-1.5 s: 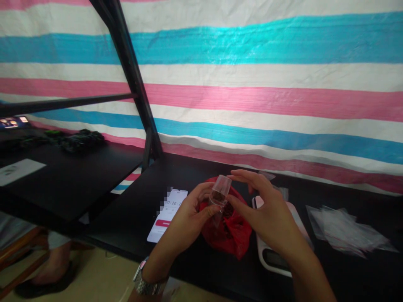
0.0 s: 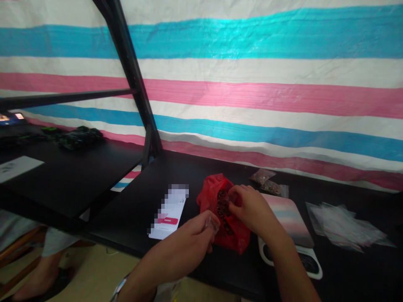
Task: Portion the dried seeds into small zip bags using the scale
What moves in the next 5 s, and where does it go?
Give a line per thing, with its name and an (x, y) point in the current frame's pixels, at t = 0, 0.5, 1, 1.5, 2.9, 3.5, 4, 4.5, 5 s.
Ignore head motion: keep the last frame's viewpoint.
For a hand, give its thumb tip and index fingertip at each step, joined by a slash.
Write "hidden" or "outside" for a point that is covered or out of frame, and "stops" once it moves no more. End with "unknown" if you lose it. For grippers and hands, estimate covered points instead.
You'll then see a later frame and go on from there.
small clear plastic cup: (232, 199) (232, 207) (229, 207) (230, 198) (233, 195) (241, 207) (243, 206) (240, 206) (239, 204)
small clear zip bag: (212, 225) (205, 217) (209, 214) (207, 204) (214, 197) (218, 208) (222, 205) (223, 208) (225, 203)
left hand: (215, 226)/(221, 234) (211, 209)/(213, 199) (216, 209)/(219, 198) (217, 202)/(216, 192) (227, 197)/(219, 188) (216, 210)/(219, 204) (226, 209)/(227, 197) (232, 204)/(220, 186) (218, 187)/(216, 191)
right hand: (233, 203)/(229, 200) (229, 212)/(224, 210) (227, 211)/(221, 211) (234, 195)/(231, 196) (238, 196)/(233, 193) (243, 209)/(236, 207) (244, 208)/(235, 204) (234, 195)/(229, 196) (236, 189)/(232, 191)

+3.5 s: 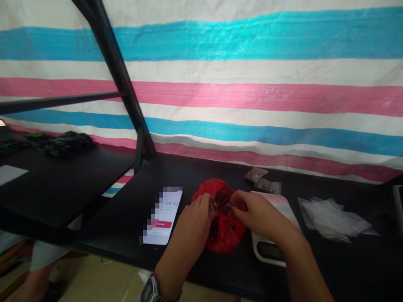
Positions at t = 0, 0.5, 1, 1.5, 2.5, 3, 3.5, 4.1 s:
red plastic bag of seeds: (221, 218) (221, 218) (221, 218) (221, 218) (221, 218) (221, 219) (225, 214) (224, 204)
small clear zip bag: (212, 209) (215, 206) (214, 209) (216, 203) (276, 209) stops
left hand: (209, 211)/(213, 205) (219, 209)/(220, 197) (223, 204)/(212, 187) (210, 188)/(207, 192) (190, 193)/(198, 199) (198, 198)/(204, 188) (193, 203)/(193, 191) (245, 217)/(255, 211)
right hand: (236, 208)/(230, 207) (237, 207)/(228, 203) (225, 195)/(220, 196) (227, 189)/(223, 191) (286, 191)/(283, 188) (245, 224)/(231, 222) (252, 196)/(238, 190) (299, 190)/(290, 187)

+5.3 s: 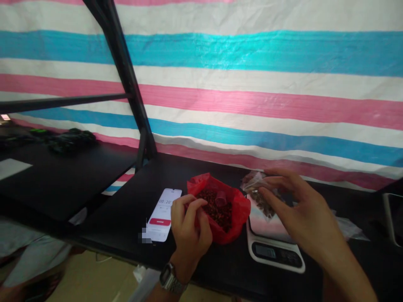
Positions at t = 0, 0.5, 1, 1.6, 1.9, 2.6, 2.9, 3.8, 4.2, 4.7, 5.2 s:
red plastic bag of seeds: (219, 207) (210, 208) (213, 209) (214, 209) (215, 208) (218, 211) (218, 211) (213, 203) (214, 200) (214, 197) (211, 196)
small clear zip bag: (262, 196) (219, 205) (222, 204) (223, 202) (224, 203) (227, 201) (231, 207) (258, 214) (267, 216) (268, 215) (264, 200)
left hand: (198, 207)/(206, 203) (203, 209)/(210, 208) (203, 204)/(206, 206) (203, 206)/(208, 207) (211, 209)/(212, 214) (210, 198)/(212, 198) (204, 199)/(212, 199) (238, 235)/(253, 248) (223, 231)/(247, 223) (232, 220)/(248, 212) (233, 213)/(237, 201)
right hand: (259, 188)/(258, 174) (224, 200)/(217, 196) (226, 197)/(219, 200) (229, 196)/(220, 199) (229, 195)/(221, 198) (235, 194)/(231, 195) (248, 191)/(248, 196) (237, 205)/(228, 209) (261, 194)/(250, 192) (280, 193)/(274, 192) (270, 190)/(269, 184)

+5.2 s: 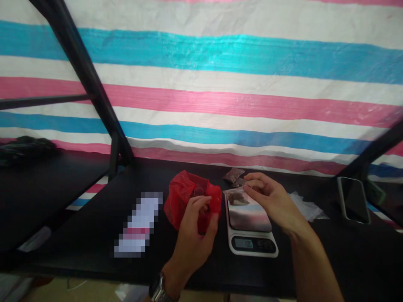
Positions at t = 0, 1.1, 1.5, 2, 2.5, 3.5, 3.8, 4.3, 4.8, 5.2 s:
small clear zip bag: (239, 196) (199, 207) (199, 206) (190, 208) (189, 209) (198, 211) (199, 210) (199, 210) (230, 185) (235, 179)
left hand: (210, 213)/(212, 200) (187, 203)/(193, 205) (186, 203)/(192, 205) (179, 203)/(184, 206) (178, 201)/(184, 205) (190, 203)/(193, 206) (190, 203)/(193, 205) (189, 205)/(193, 208) (180, 208)/(183, 196) (183, 203)/(186, 193)
right hand: (243, 186)/(244, 181) (201, 197)/(201, 184) (199, 197)/(197, 181) (187, 199)/(191, 180) (186, 200)/(191, 178) (197, 203)/(197, 181) (198, 201)/(198, 179) (198, 204)/(195, 183) (232, 175)/(237, 166) (243, 171)/(245, 169)

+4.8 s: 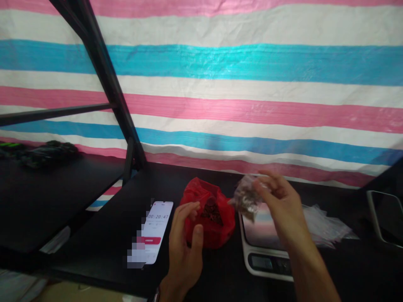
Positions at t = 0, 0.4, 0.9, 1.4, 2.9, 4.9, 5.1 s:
red plastic bag of seeds: (208, 212) (208, 212) (209, 216) (214, 223) (206, 218) stops
small clear plastic cup: hidden hidden (212, 203) (212, 203) (212, 203) (216, 206) (222, 208)
small clear zip bag: (247, 196) (249, 188) (246, 187) stops
left hand: (196, 219)/(199, 206) (197, 212)/(200, 202) (182, 223)/(201, 201) (190, 231)/(195, 237) (242, 250)/(244, 230) unknown
right hand: (251, 186)/(255, 176) (259, 181)/(261, 178) (240, 212)/(221, 209) (248, 219)/(232, 217) (248, 246)/(246, 245) (216, 206)/(212, 206) (222, 213)/(221, 210)

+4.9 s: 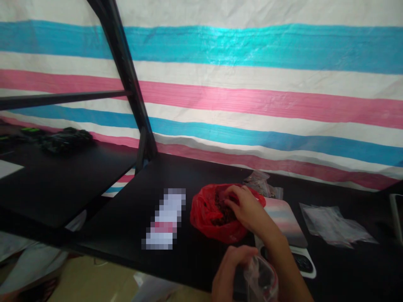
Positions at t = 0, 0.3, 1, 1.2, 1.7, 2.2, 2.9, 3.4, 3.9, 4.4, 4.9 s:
small clear plastic cup: (229, 199) (235, 201) (241, 218) (242, 215) (238, 216) (245, 201) (240, 206) (240, 202) (242, 197) (235, 209) (236, 210)
small clear zip bag: hidden hidden (246, 254) (245, 254) (245, 262) (228, 223) (230, 217) (231, 214) (229, 213) (224, 248) (231, 240)
right hand: (228, 199)/(224, 198) (234, 205)/(233, 203) (242, 226)/(237, 225) (241, 223)/(239, 223) (240, 211)/(238, 213) (249, 201)/(246, 197) (239, 212)/(237, 208) (241, 208)/(236, 203) (238, 205)/(234, 196) (233, 211)/(232, 206) (235, 211)/(228, 207)

